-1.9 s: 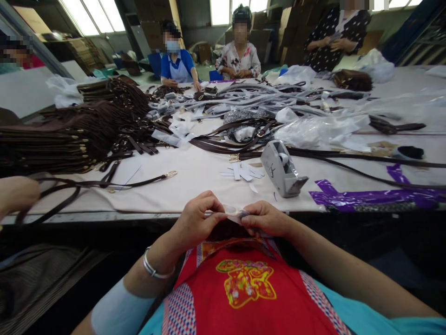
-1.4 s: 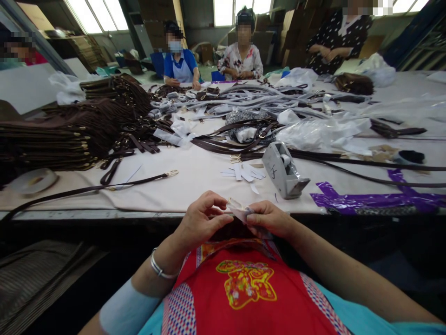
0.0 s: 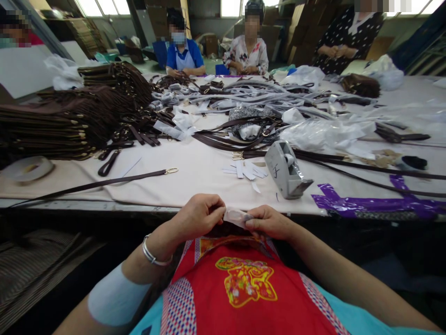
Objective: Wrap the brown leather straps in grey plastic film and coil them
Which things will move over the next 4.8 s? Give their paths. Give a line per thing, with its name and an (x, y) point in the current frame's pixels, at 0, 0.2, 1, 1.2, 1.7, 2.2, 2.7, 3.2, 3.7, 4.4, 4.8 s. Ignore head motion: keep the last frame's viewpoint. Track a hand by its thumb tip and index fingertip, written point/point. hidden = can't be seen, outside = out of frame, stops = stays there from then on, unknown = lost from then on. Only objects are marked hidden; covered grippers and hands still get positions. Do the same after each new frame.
brown strap in grey film sleeve: (236, 217) (237, 217) (241, 222) (238, 224) (253, 226) (229, 203) (240, 214) (247, 225) (218, 195) (247, 222) (213, 180)
left hand: (226, 211)/(226, 216) (224, 209)/(224, 213) (215, 202)/(217, 205) (230, 207)/(231, 202) (246, 234)/(236, 249) (213, 191)/(219, 195) (227, 211)/(233, 202) (245, 231)/(237, 252) (195, 165)/(203, 170) (244, 229)/(241, 248) (195, 163)/(203, 172)
right hand: (244, 225)/(249, 232) (246, 225)/(252, 234) (250, 228)/(255, 234) (250, 233)/(257, 238) (260, 238)/(246, 217) (249, 226)/(250, 234) (268, 226)/(265, 240) (262, 219)/(265, 227) (236, 235)/(239, 246) (262, 214)/(265, 222) (245, 227)/(241, 231)

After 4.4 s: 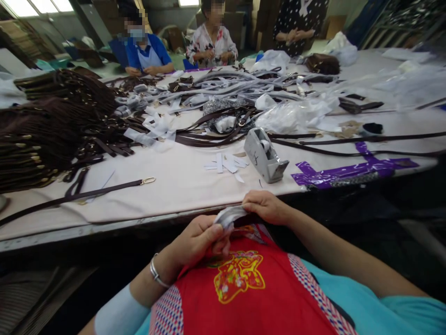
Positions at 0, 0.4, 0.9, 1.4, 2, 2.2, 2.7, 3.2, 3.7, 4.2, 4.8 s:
brown strap in grey film sleeve: (229, 216) (186, 182) (215, 206) (198, 195) (197, 188) (212, 200) (225, 231) (207, 224) (203, 199) (214, 225) (223, 235)
left hand: (223, 224)/(224, 243) (157, 168)/(168, 175) (216, 217)/(210, 219) (179, 191)/(190, 208) (206, 195)/(208, 184) (223, 218)/(218, 207) (221, 239)/(212, 250) (195, 219)/(201, 245) (177, 197)/(200, 210) unknown
right hand: (243, 204)/(249, 210) (228, 220)/(227, 225) (252, 204)/(249, 202) (233, 209)/(229, 203) (227, 215)/(225, 230) (232, 211)/(229, 229) (251, 222)/(239, 217) (232, 222)/(224, 221) (212, 212)/(207, 220) (225, 224)/(228, 220) (224, 242)/(228, 233)

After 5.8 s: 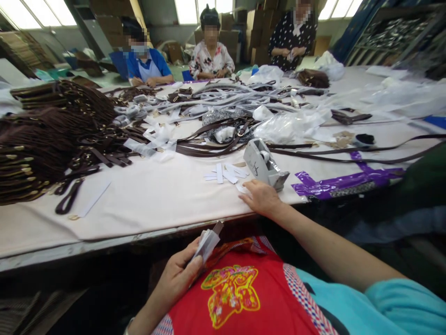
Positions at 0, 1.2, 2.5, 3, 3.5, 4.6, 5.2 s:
brown strap in grey film sleeve: (207, 244) (201, 244) (212, 224) (217, 259) (227, 262) (224, 261) (222, 238)
small white paper strip: hidden (229, 161) (211, 231) (222, 257) (227, 258) (228, 260) (222, 239)
left hand: (203, 257)/(212, 242) (193, 257)/(204, 240) (210, 231)/(210, 239) (224, 269)/(225, 274) unknown
right hand: (242, 195)/(244, 190) (234, 165)/(236, 164) (223, 248)/(213, 241) (224, 258)/(223, 257) (228, 256)/(226, 258) (229, 259)/(234, 259) (232, 247)/(230, 247)

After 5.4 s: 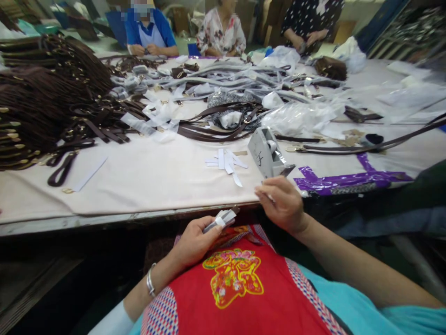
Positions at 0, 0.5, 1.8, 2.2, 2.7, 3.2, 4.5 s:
brown strap in grey film sleeve: (221, 221) (225, 226) (217, 209) (217, 209) (217, 208) (217, 207) (222, 203)
small white paper strip: (220, 222) (224, 227) (218, 210) (218, 209) (217, 208) (217, 206) (222, 205)
left hand: (225, 228)/(224, 232) (230, 232)/(233, 230) (220, 218)/(220, 221) (219, 216)/(220, 220) (220, 215)/(221, 219) (219, 215)/(220, 220) (225, 231)/(217, 194)
right hand: (260, 193)/(257, 190) (287, 158)/(286, 163) (220, 218)/(228, 221) (221, 213)/(230, 219) (222, 211)/(229, 217) (220, 209)/(228, 214) (216, 207)/(210, 211)

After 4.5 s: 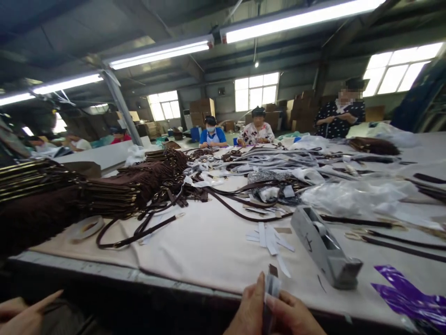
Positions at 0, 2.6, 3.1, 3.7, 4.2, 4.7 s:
brown strap with gold clasp in grey film sleeve: hidden (268, 217) (279, 267) outside (267, 306) (292, 312)
right hand: (266, 296)/(258, 301) (292, 144)/(293, 151) unknown

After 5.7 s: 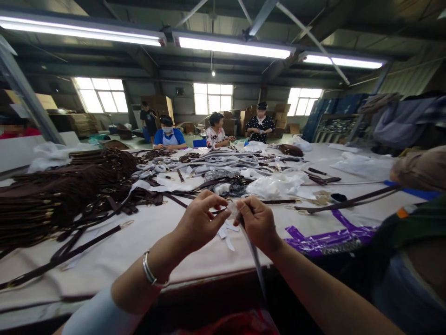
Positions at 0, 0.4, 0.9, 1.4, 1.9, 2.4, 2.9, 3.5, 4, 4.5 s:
brown strap with gold clasp in grey film sleeve: (245, 234) (247, 242) (234, 215) (246, 263) (239, 259) (237, 269) (221, 273) (202, 244) (201, 261) (221, 265)
left hand: (227, 211)/(227, 206) (226, 207)/(227, 213) (207, 169)/(206, 174) (195, 263)/(197, 263) (235, 275)/(235, 292) (222, 290)/(223, 303) (215, 270)/(222, 292) (190, 229)/(186, 224) (186, 237)/(186, 227) (212, 281)/(217, 274)
right hand: (238, 203)/(238, 211) (237, 212)/(236, 217) (239, 261)/(239, 251) (268, 243)/(262, 237) (251, 239)/(246, 235) (244, 263)/(235, 255) (249, 254)/(238, 250) (229, 281)/(238, 297) (223, 285)/(226, 303) (241, 260)/(242, 268)

